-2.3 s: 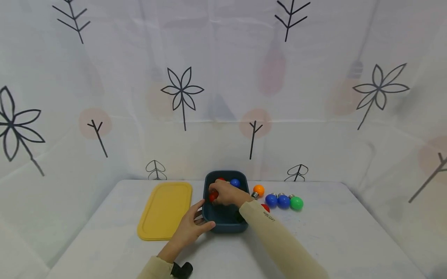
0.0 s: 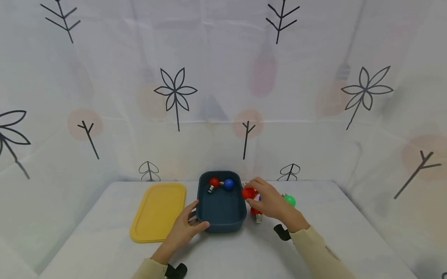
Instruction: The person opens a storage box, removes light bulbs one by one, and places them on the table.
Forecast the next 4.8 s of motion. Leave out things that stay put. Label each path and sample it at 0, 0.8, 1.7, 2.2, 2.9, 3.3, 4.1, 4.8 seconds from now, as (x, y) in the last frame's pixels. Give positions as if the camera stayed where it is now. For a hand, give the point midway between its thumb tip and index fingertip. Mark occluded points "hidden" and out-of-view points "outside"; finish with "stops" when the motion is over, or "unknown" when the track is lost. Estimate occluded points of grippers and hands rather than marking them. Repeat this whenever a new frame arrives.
red light bulb: (248, 192) (266, 206) (271, 213) (270, 215) (273, 214) (276, 212) hidden hidden
right hand: (251, 196) (268, 209) (273, 216) (273, 217) (273, 213) (271, 212) (249, 199) (227, 190)

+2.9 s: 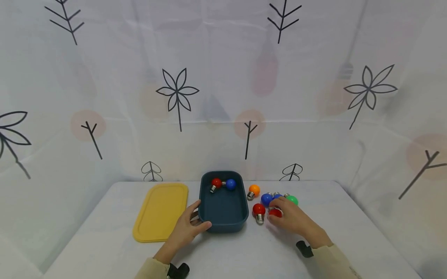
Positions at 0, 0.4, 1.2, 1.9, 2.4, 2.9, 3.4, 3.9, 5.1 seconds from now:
right hand: (275, 214) (273, 212) (250, 198) (229, 190) (221, 185) (217, 185) (216, 187) (218, 190) (219, 194)

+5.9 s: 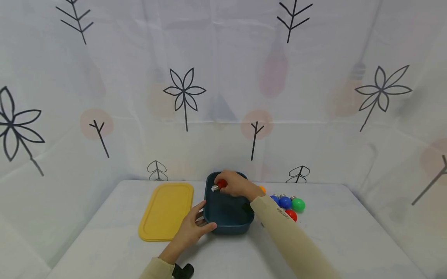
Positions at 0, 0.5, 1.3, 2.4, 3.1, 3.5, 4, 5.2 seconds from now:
red light bulb: (221, 184) (231, 186) (265, 193) (276, 212) (277, 219) (277, 220) (278, 220) (285, 232)
right hand: (223, 188) (233, 190) (268, 196) (281, 215) (281, 222) (282, 224) (283, 222) (277, 217)

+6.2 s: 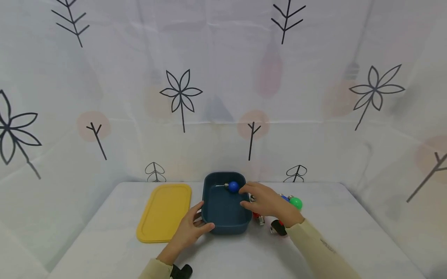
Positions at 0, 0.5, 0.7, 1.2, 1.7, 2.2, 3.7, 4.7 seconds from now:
blue light bulb: (233, 187) (233, 187) (233, 187) (233, 187) (230, 186) (231, 188) (231, 193) (268, 199)
right hand: (246, 200) (236, 193) (235, 192) (233, 190) (233, 191) (234, 194) (234, 197) (271, 204)

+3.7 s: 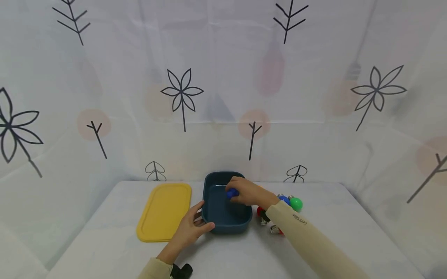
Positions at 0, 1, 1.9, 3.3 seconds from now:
blue light bulb: (232, 193) (269, 200) (300, 215) (304, 221)
right hand: (235, 197) (272, 204) (303, 219) (305, 224)

